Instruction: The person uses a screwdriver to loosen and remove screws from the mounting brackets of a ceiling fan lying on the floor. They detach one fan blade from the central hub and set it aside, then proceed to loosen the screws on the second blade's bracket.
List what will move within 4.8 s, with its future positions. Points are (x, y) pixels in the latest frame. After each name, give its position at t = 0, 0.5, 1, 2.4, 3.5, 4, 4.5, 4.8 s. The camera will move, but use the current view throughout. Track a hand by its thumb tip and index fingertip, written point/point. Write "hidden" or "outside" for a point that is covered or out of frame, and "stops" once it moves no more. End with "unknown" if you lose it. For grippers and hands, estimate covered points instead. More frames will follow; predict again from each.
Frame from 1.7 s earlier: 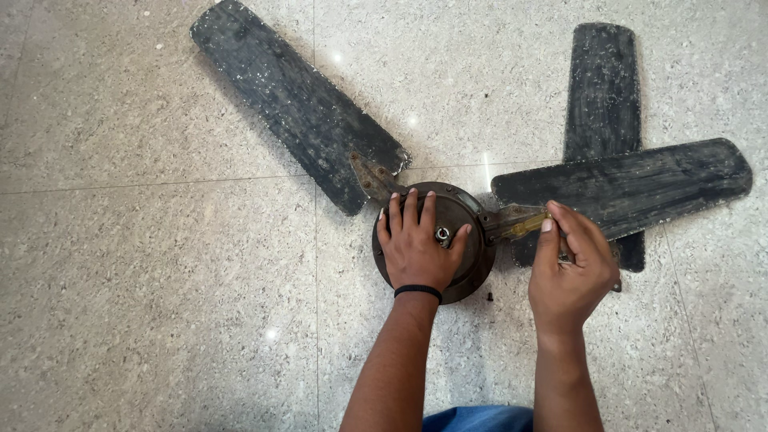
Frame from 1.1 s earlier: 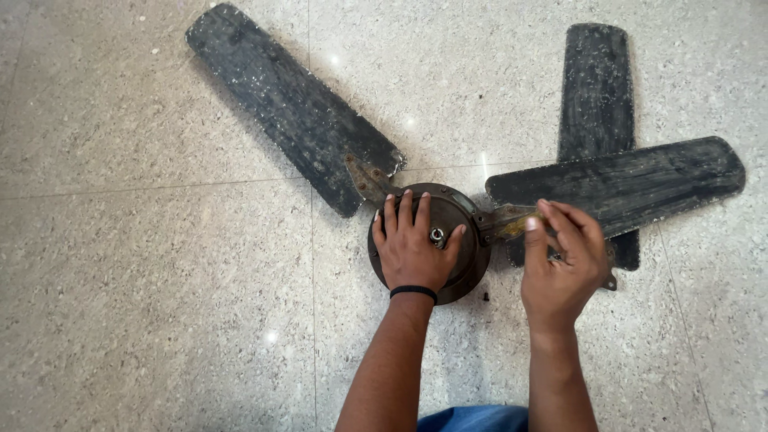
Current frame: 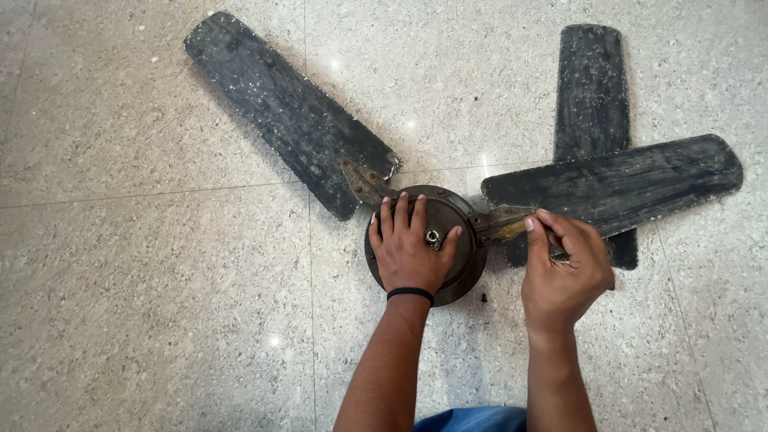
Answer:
yellow-handled screwdriver: (511, 229) (513, 228) (508, 229) (515, 230) (508, 231) (514, 239) (507, 247) (508, 246)
right hand: (532, 219)/(540, 214) (537, 219)/(543, 211) (528, 221)/(534, 212) (543, 226)/(546, 217) (533, 227)/(535, 222) (506, 235)/(503, 232) (484, 247)/(492, 242) (484, 246)/(491, 240)

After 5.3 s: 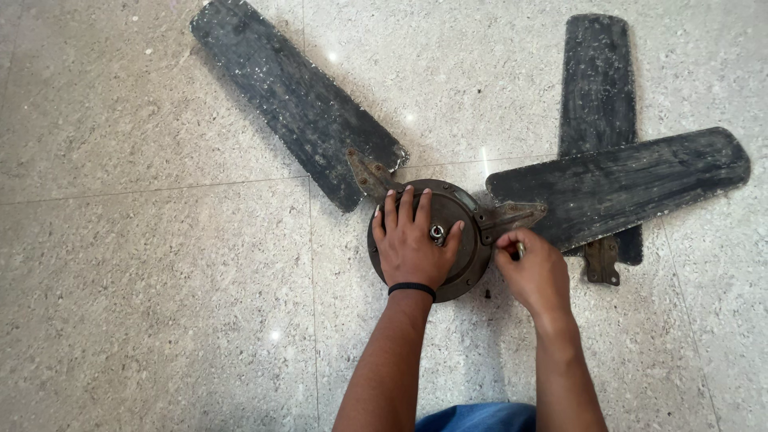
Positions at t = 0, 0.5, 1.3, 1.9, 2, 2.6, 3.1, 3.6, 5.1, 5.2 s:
yellow-handled screwdriver: (520, 248) (508, 276) (571, 331) (559, 295) (573, 292) (640, 282) (658, 254) (649, 206) (518, 200) (534, 207)
black fan blade: (619, 186) (619, 186) (619, 186) (619, 184) (619, 171) (601, 142) (596, 131) stops
small dark screw: (487, 293) (487, 293) (487, 293) (487, 293) (487, 293) (487, 293) (487, 293) (487, 293) (508, 199) (510, 205)
small dark screw: (494, 245) (490, 283) (483, 288) (483, 288) (483, 288) (483, 288) (483, 288) (483, 288) (501, 198) (502, 202)
right hand: (498, 255)/(500, 248) (494, 288)/(494, 281) (552, 257)/(546, 262) (567, 233)/(569, 236) (576, 231)/(577, 231) (643, 209)/(632, 213) (639, 188)/(627, 194) (624, 199)/(637, 204) (510, 203)/(513, 192) (519, 206)/(522, 192)

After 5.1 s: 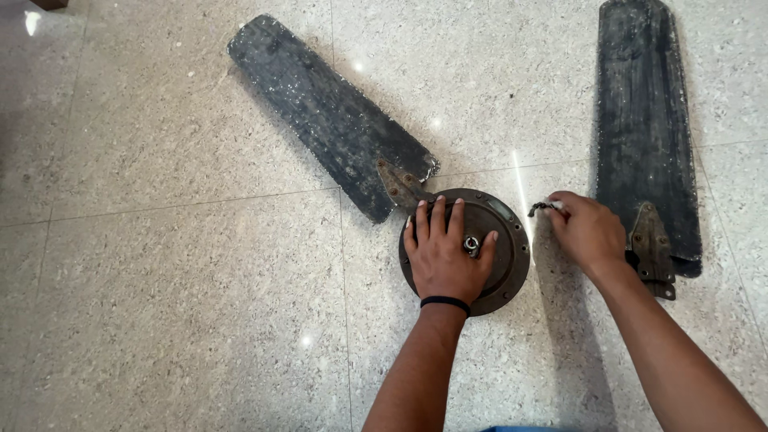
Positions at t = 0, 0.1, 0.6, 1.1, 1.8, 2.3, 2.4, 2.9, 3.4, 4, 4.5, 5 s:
yellow-handled screwdriver: (559, 208) (577, 216) (551, 335) (554, 341) (578, 312) (566, 248) (564, 242) (543, 238) (539, 237) (538, 238) (532, 240) (539, 241)
black fan blade with chipped corner: (332, 118) (332, 118) (332, 118) (498, 85) (716, 225) (684, 253) stops
round dark fan motor hub: (464, 252) (464, 252) (466, 255) (453, 272) (448, 260) (448, 249) stops
left hand: (492, 235)/(457, 202) (492, 235)/(457, 202) (481, 237)/(463, 203) (472, 276)/(480, 218) (452, 269)/(441, 218) (470, 233)/(435, 204) (469, 230)/(434, 203) (464, 228)/(434, 201) stops
right hand: (550, 211)/(553, 198) (560, 214)/(563, 199) (541, 265)/(538, 252) (552, 266)/(550, 253) (597, 260)/(591, 237) (579, 241)/(597, 220) (574, 236)/(591, 219) (547, 233)/(561, 217) (540, 232)/(556, 220) (540, 232)/(554, 221) (535, 233)/(552, 222) (538, 232)/(559, 223)

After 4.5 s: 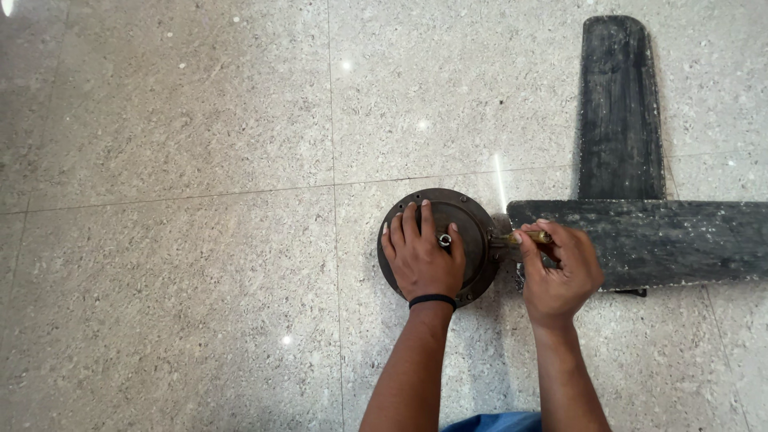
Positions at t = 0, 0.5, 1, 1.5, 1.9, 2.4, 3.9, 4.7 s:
right hand: (521, 232)/(537, 221) (524, 231)/(544, 223) (524, 232)/(546, 213) (518, 228)/(534, 210) (519, 227)/(535, 209) (522, 226)/(536, 208) (520, 228)/(530, 207) (515, 230)/(518, 205)

